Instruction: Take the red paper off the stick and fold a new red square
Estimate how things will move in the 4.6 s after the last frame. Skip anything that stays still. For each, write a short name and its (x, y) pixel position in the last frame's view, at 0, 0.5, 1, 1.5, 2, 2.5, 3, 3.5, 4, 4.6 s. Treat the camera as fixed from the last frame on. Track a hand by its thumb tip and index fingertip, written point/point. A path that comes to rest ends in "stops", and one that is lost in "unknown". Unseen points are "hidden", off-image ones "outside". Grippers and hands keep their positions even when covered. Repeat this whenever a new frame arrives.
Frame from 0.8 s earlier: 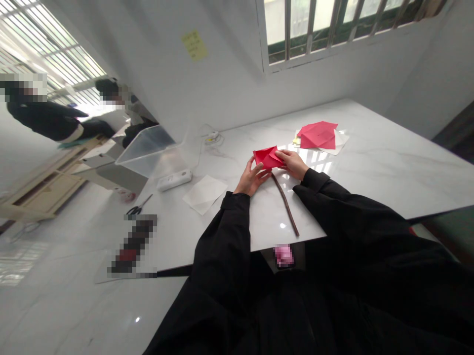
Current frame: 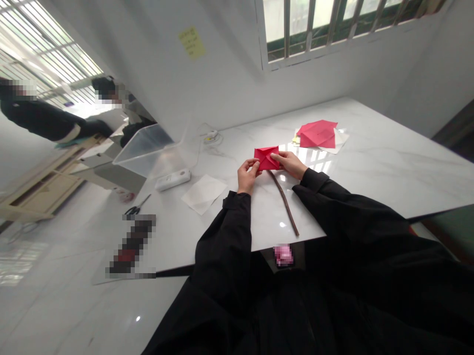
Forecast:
right hand: (268, 154)/(269, 158) (267, 161)/(267, 161) (267, 163)/(267, 163) (269, 156)/(268, 164) (265, 165)/(269, 168) (268, 156)/(268, 163) (266, 166)/(268, 166) (267, 166)/(270, 168) (267, 166)/(269, 168) (265, 166)/(265, 167)

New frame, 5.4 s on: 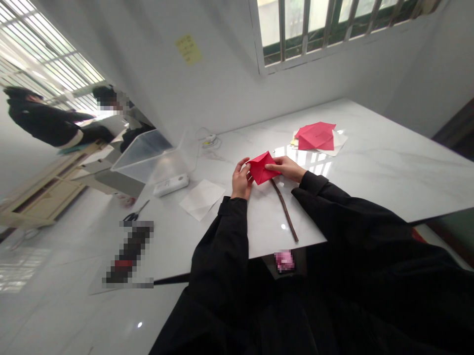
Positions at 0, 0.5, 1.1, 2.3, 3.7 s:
folded red paper: (262, 168) (266, 169) (266, 165) (264, 166) (252, 165)
left hand: (252, 162)/(250, 160) (261, 166)/(257, 167) (257, 161)/(259, 159) (266, 168)/(262, 164) (256, 165)/(251, 162)
right hand: (264, 166)/(264, 167) (267, 155)/(267, 168) (265, 161)/(265, 165) stops

